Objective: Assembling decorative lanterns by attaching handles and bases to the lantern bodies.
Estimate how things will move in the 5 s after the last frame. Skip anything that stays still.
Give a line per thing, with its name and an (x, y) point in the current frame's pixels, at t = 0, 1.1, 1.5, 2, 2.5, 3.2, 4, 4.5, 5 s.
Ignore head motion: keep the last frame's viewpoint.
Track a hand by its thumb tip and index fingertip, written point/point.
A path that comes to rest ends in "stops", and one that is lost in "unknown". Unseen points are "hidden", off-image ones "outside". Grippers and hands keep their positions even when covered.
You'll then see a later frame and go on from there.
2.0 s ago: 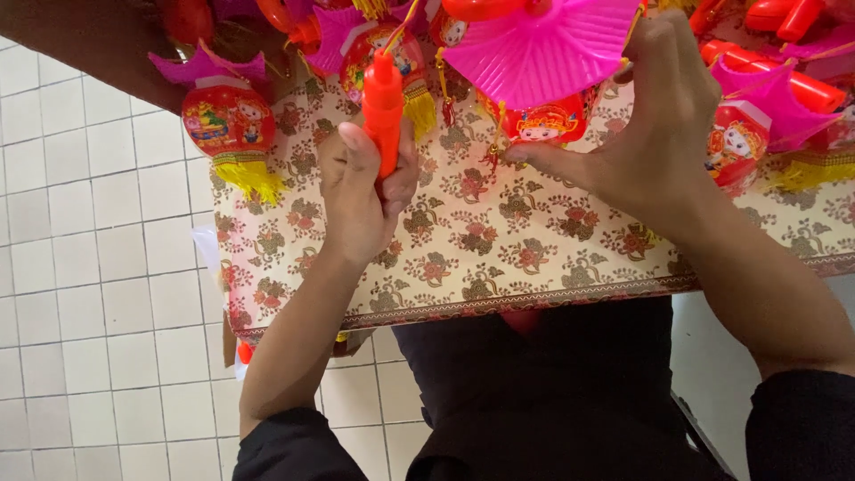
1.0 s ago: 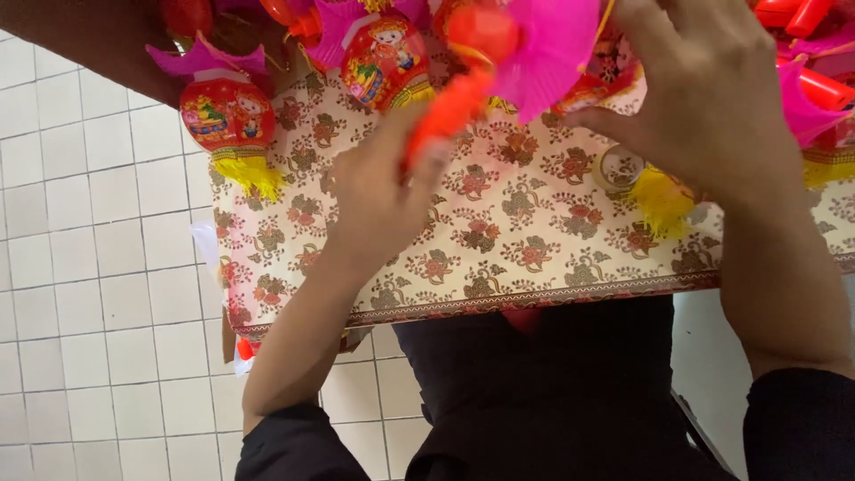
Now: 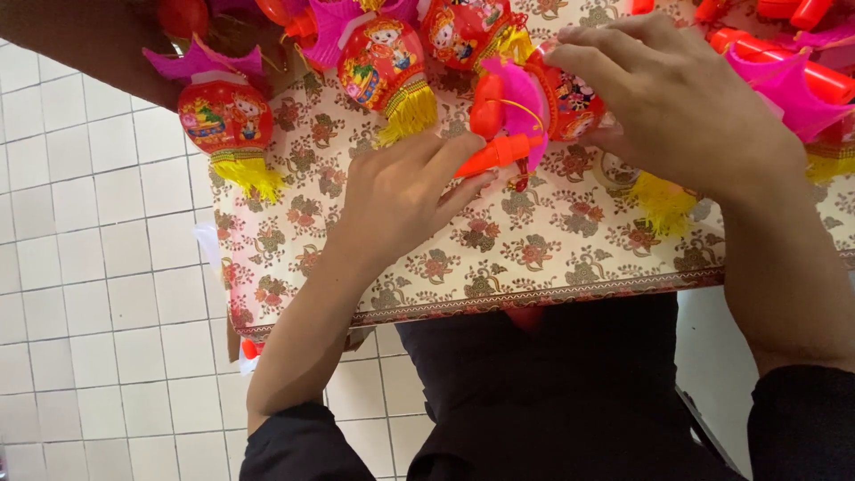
red lantern with pink roof and yellow tassel: (554, 102) (535, 82) stops
orange-red handle tube: (476, 162) (482, 166) (466, 176) (465, 163) (461, 169) (469, 155) stops
orange-red handle cap: (518, 146) (517, 159) (498, 167) (511, 153) (504, 158) (509, 150) (509, 148) (506, 156) (508, 149)
left hand: (489, 170)/(476, 149) (497, 186)/(479, 151) (461, 159)/(452, 203) (493, 169)/(463, 146) (488, 194)/(467, 148) (483, 169)/(469, 143) (490, 161)/(471, 136) (490, 177)/(472, 147) (497, 174)/(473, 146)
right hand: (587, 146)/(553, 53) (506, 191)/(536, 140) (506, 112)/(518, 153) (495, 181)/(524, 132) (480, 178)/(508, 128) (499, 179)/(513, 127) (494, 178)/(512, 128) (487, 191)/(505, 133) (491, 181)/(508, 128)

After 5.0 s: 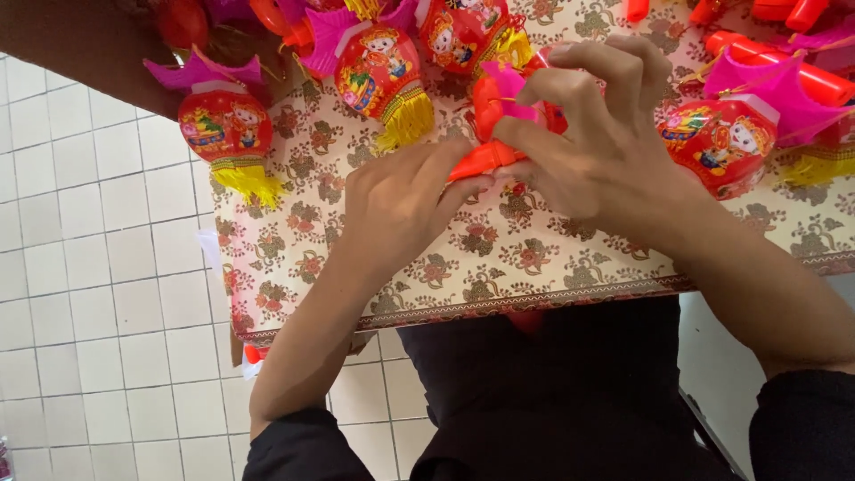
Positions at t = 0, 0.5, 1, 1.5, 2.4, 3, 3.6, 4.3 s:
orange-red handle tube: (468, 166) (473, 160) (474, 162) (459, 158) (472, 181) (476, 181) (469, 198) (421, 152)
orange-red handle cap: (505, 154) (504, 156) (509, 152) (494, 163) (457, 230) stops
blue and silver battery: hidden hidden hidden (471, 152) (577, 107) hidden hidden hidden
left hand: (493, 179)/(469, 151) (479, 176)/(475, 146) (469, 170)/(467, 157) (466, 180)/(457, 139) (479, 192)/(476, 167) (487, 192)/(476, 171) (467, 199)/(465, 176) (480, 139)/(500, 161)
right hand: (487, 186)/(504, 133) (479, 163)/(501, 137) (481, 147)/(503, 135) (486, 142)/(486, 132) (614, 78)/(612, 71) (618, 167)/(631, 173) (563, 234)/(567, 208) (504, 174)/(466, 171)

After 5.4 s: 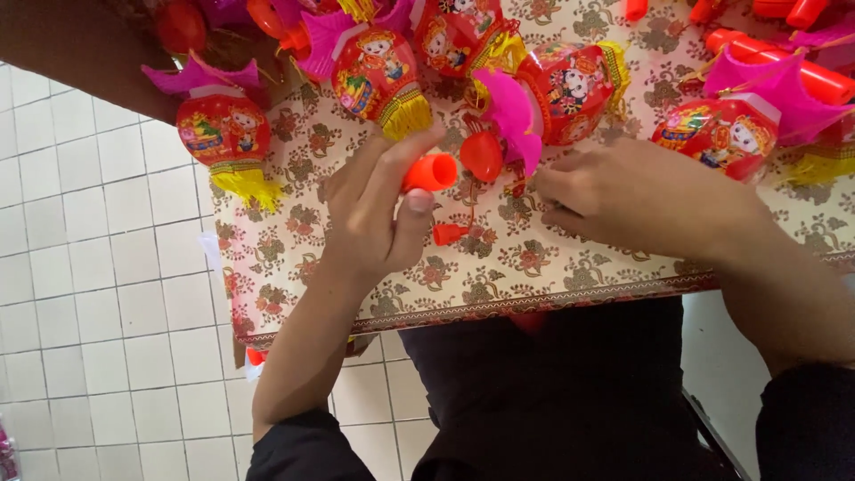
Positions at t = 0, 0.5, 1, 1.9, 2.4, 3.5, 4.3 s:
orange-red handle tube: (427, 172) (422, 173) (420, 170) (471, 184) (462, 196) (453, 166) (464, 173)
orange-red handle cap: (449, 234) (449, 234) (466, 215) (489, 178) (482, 190) (524, 148) (497, 161)
left hand: (422, 187)/(443, 137) (422, 188)/(429, 145) (423, 183)/(417, 145) (456, 182)/(474, 164) (461, 186)/(485, 197) (474, 181)/(440, 151) (468, 191)/(483, 150)
right hand: (542, 212)/(562, 203) (466, 247)/(489, 222) (464, 243)/(479, 234) (515, 190)/(502, 192) (516, 204)/(502, 207) (518, 151)/(525, 130) (508, 162)/(510, 152)

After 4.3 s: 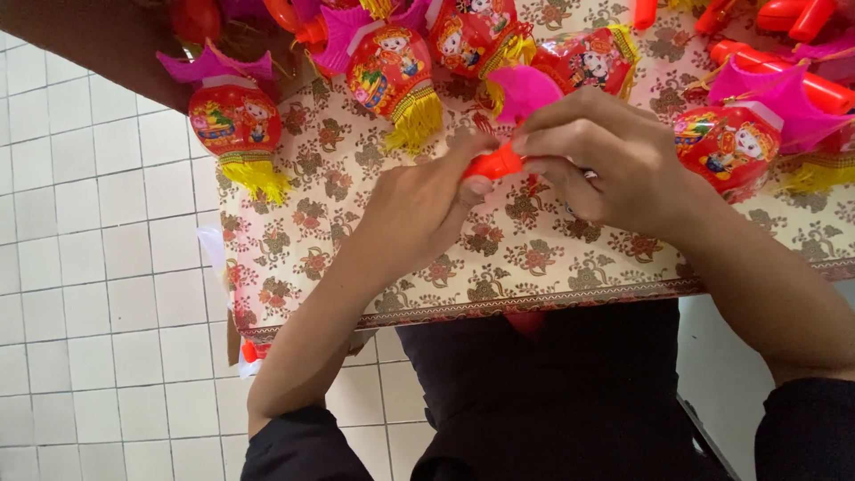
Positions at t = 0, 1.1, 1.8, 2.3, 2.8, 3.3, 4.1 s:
red lantern with pink roof and yellow tassel: (574, 69) (573, 105) (571, 99) (538, 110) (530, 119) (530, 109) (512, 144)
orange-red handle tube: (478, 168) (467, 143) (441, 120) (408, 123) (409, 137) (404, 129) (412, 135)
orange-red handle cap: (510, 158) (516, 113) (460, 71) (414, 72) (418, 96) (410, 55) (374, 87)
left hand: (484, 185)/(496, 147) (468, 157)/(468, 124) (423, 148)/(441, 100) (395, 141)/(421, 129) (396, 154)/(416, 150) (395, 143)/(411, 114) (485, 195)/(452, 122)
right hand: (523, 158)/(525, 148) (567, 124)/(547, 93) (539, 151)/(576, 42) (576, 120)/(539, 67) (564, 132)/(529, 74) (567, 121)/(528, 71) (558, 123)/(551, 172)

